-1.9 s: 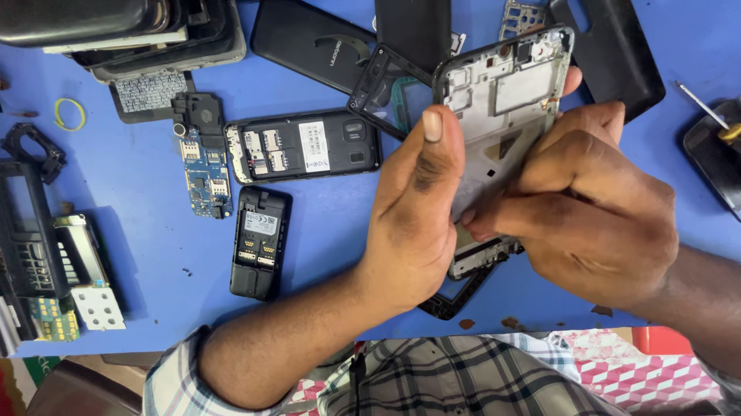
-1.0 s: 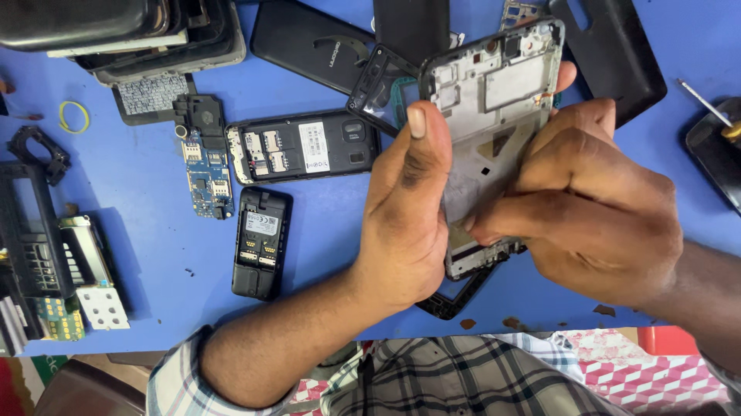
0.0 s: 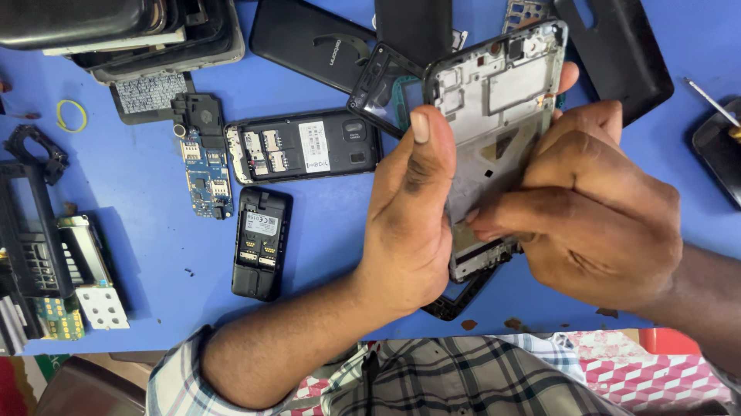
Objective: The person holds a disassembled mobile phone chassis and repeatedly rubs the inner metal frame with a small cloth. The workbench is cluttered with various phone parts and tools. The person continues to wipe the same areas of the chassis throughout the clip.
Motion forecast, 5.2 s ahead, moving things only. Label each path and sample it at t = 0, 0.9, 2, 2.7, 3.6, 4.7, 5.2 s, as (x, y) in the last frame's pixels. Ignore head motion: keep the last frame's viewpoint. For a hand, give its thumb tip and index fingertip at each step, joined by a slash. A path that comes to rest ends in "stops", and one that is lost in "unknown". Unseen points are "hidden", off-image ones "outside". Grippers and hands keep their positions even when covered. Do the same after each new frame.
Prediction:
silver metal phone chassis: (490, 148) (481, 142) (471, 147) (473, 144) (482, 147) stops
small cloth scrap: (467, 222) (466, 225) (460, 236) (464, 235) (463, 243) stops
left hand: (416, 123)/(495, 132) (390, 135)/(500, 116) (367, 162)/(471, 78) (367, 164)/(472, 73) (375, 165)/(472, 69) (380, 164)/(477, 66) (377, 162)/(480, 64)
right hand: (496, 206)/(482, 214) (494, 209)/(479, 215) (489, 235)/(475, 231) (495, 227)/(481, 228) (493, 241)/(481, 233) (485, 238)/(477, 234) (487, 247)/(481, 231)

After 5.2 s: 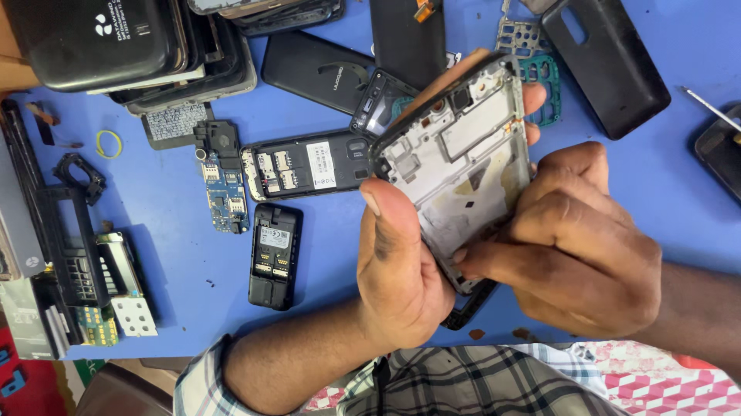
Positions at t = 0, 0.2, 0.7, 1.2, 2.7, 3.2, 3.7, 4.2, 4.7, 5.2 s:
silver metal phone chassis: (461, 174) (457, 172) (459, 177) (463, 178) (452, 173) (456, 171) (463, 173) (446, 169) (447, 170) (439, 168)
small cloth scrap: (456, 260) (463, 260) (474, 257) (467, 252) (459, 254) (474, 250) (461, 249) (453, 259) (457, 252) (454, 260)
left hand: (356, 196)/(460, 98) (354, 195)/(457, 102) (351, 195)/(462, 102) (360, 201)/(470, 108) (349, 181)/(452, 110) (347, 194)/(455, 94) (358, 194)/(462, 99) (342, 187)/(443, 93) (337, 194)/(447, 102) (327, 189)/(436, 102)
right hand: (480, 264)/(468, 250) (480, 254)/(471, 247) (487, 239)/(483, 244) (494, 246)/(479, 242) (494, 262)/(471, 251) (485, 242)/(486, 235) (496, 254)/(476, 242) (471, 263)/(467, 256) (484, 258)/(471, 249) (472, 268)/(469, 253)

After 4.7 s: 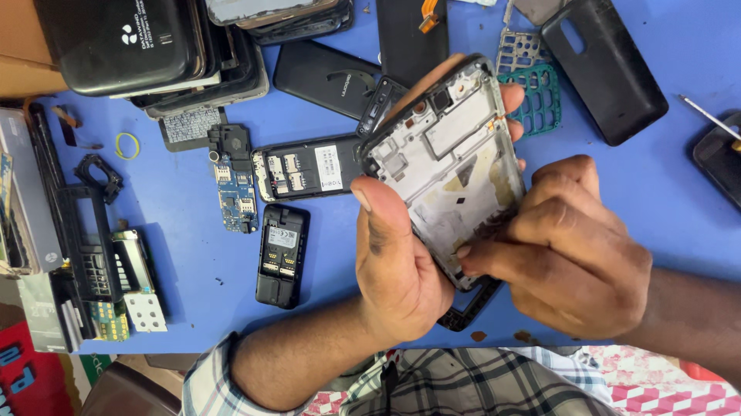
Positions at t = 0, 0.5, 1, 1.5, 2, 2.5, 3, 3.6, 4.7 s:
right hand: (486, 261)/(473, 250) (475, 270)/(471, 254) (474, 277)/(468, 258) (476, 268)/(471, 253) (482, 248)/(471, 238) (477, 287)/(468, 258) (486, 278)/(470, 250) (476, 263)/(475, 245) (473, 274)/(474, 249)

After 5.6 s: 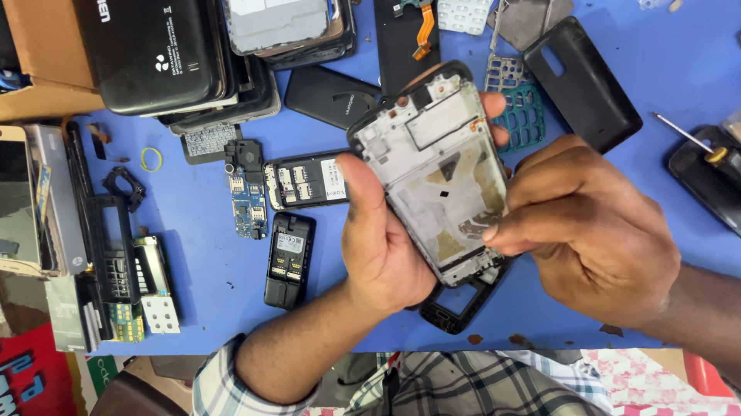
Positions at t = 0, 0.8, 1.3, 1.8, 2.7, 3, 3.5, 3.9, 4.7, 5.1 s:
silver metal phone chassis: (437, 173) (405, 160) (399, 161) (404, 165) (423, 178) (422, 177) (420, 180) (416, 180) (427, 186) (435, 185)
small cloth scrap: (487, 236) (492, 178) hidden hidden hidden hidden hidden hidden (454, 240) (448, 233)
left hand: (332, 167)/(450, 118) (306, 137)/(417, 105) (303, 142)/(405, 103) (309, 142)/(413, 109) (320, 153)/(450, 122) (316, 153)/(447, 121) (316, 153)/(449, 115) (311, 148)/(443, 119) (333, 155)/(449, 136) (350, 159)/(459, 144)
right hand: (497, 221)/(501, 223) (514, 196)/(491, 164) (522, 159)/(510, 132) (520, 132)/(530, 112) (541, 119)/(527, 125) (529, 138)/(512, 135) (543, 138)/(512, 131) (548, 130)/(498, 113) (467, 226)/(459, 233) (480, 222)/(457, 230)

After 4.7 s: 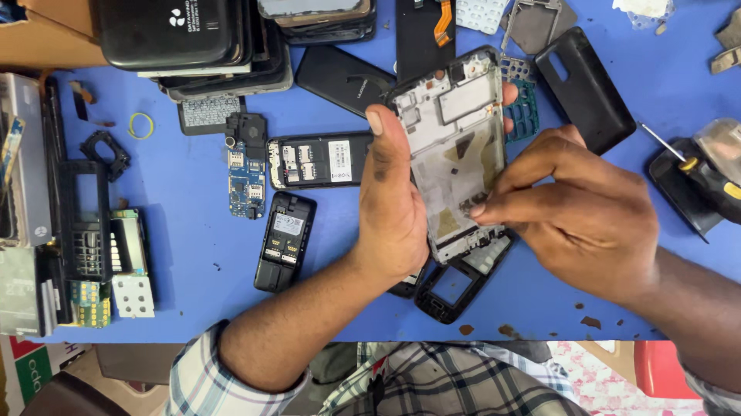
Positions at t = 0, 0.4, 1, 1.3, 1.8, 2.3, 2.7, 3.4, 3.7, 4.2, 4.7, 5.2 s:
small cloth scrap: (474, 214) (463, 210) (457, 213) (457, 217) (458, 211) (459, 219) (461, 211) (464, 221) (458, 221) (458, 228) (458, 221) (464, 216)
left hand: (364, 117)/(475, 110) (380, 123)/(482, 121) (374, 124)/(475, 121) (377, 125)/(475, 127) (374, 125)/(475, 125) (377, 120)/(476, 127) (379, 120)/(478, 125) (369, 122)/(479, 129) (369, 130)/(479, 129) (370, 125)/(478, 132) (370, 125)/(474, 127) (371, 124)/(476, 126)
right hand: (485, 202)/(482, 205) (493, 201)/(475, 205) (493, 209)/(467, 209) (487, 213)/(469, 215) (482, 209)/(466, 208) (486, 212)/(468, 215) (488, 205)/(467, 206) (487, 215)/(474, 221) (484, 217)/(467, 217) (476, 217)/(468, 223) (483, 209)/(464, 217) (490, 202)/(474, 212)

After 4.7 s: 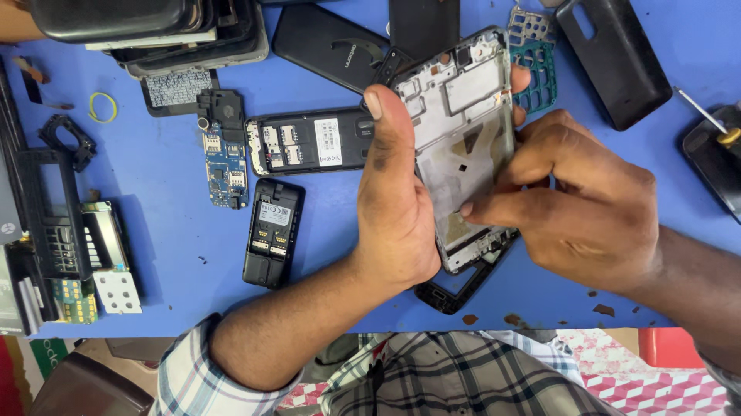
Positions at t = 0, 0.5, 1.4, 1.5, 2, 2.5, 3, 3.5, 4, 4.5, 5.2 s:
small cloth scrap: (463, 213) (470, 207) (465, 217) (465, 220) (474, 222) (467, 224) (466, 219) (468, 230) (463, 225) (471, 232) (464, 231)
right hand: (491, 198)/(470, 209) (500, 190)/(482, 204) (493, 203)/(478, 210) (493, 206)/(476, 213) (497, 206)/(483, 217) (501, 220)/(478, 217) (491, 208)/(477, 213) (496, 218)/(480, 225) (485, 219)/(474, 213) (498, 229)/(481, 227) (489, 232)/(473, 226)

